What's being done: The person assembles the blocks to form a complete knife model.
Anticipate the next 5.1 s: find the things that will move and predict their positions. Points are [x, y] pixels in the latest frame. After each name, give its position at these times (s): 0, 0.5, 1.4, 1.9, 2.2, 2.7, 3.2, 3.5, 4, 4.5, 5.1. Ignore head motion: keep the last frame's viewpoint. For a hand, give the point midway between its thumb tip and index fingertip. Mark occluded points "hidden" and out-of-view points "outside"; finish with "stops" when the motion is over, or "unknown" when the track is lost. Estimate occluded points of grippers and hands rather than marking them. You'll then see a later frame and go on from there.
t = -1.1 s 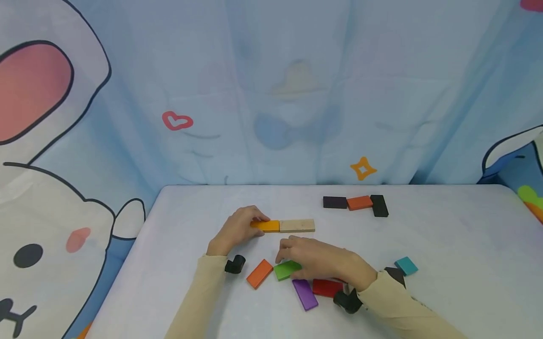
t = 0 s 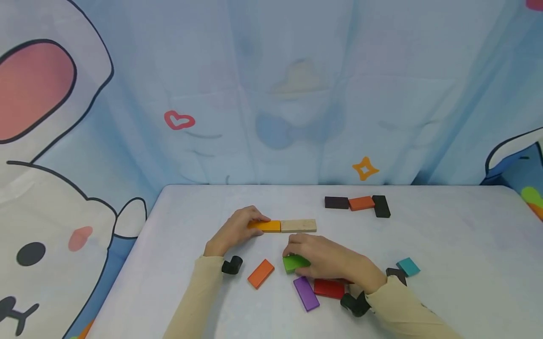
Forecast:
green block: [297, 263] [330, 232] [328, 224] stops
orange block: [261, 273] [261, 273] [261, 273] [261, 273] [261, 273] [261, 273] [261, 273] [261, 273] [259, 277] [262, 282] [274, 281]
right hand: [305, 262] [336, 234] [335, 225] [334, 225] [334, 226] [333, 226] [294, 250] [279, 265] [275, 274] [275, 279] [289, 279]

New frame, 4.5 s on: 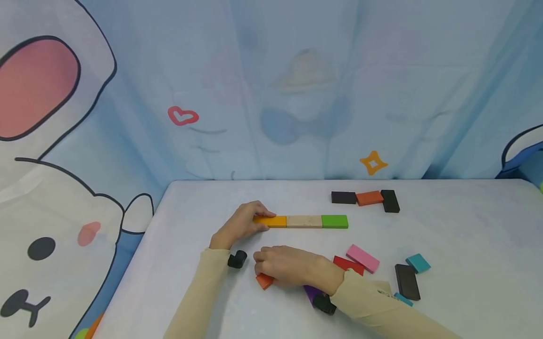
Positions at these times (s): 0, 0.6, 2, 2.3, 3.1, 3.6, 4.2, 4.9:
orange block: [267, 278] [279, 277] [373, 222] [364, 221] stops
right hand: [281, 275] [294, 276] [380, 223] [371, 223] [367, 223] [366, 222] [392, 200] [376, 201]

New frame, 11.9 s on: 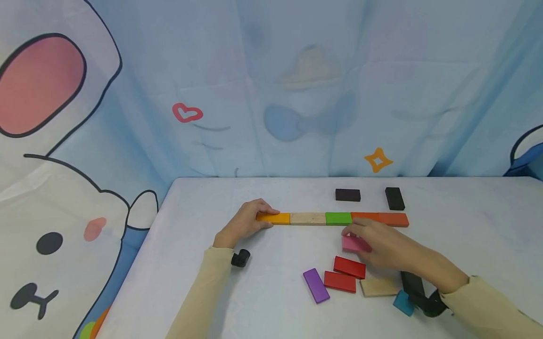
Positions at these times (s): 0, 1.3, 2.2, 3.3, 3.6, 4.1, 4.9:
pink block: [356, 244] [340, 232] [341, 231] [341, 230] [341, 230] [341, 230] hidden
red block: [350, 267] [350, 267] [350, 267] [349, 266] [348, 265] [345, 260] [311, 232]
right hand: [361, 245] [348, 231] [350, 230] [356, 268] [352, 267] [347, 261] [318, 231]

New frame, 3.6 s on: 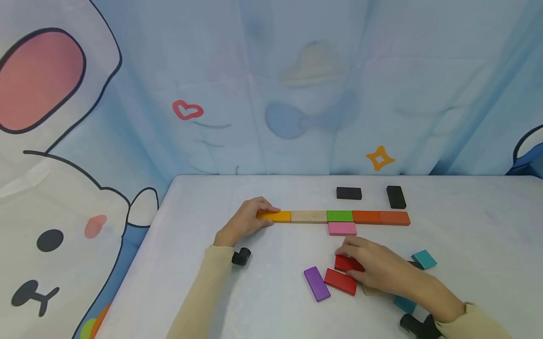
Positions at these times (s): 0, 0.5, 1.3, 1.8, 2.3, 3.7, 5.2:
red block: [350, 264] [346, 259] [313, 231] [315, 231] stops
right hand: [353, 265] [348, 259] [319, 230] [322, 230] [325, 229] [348, 230] [346, 270]

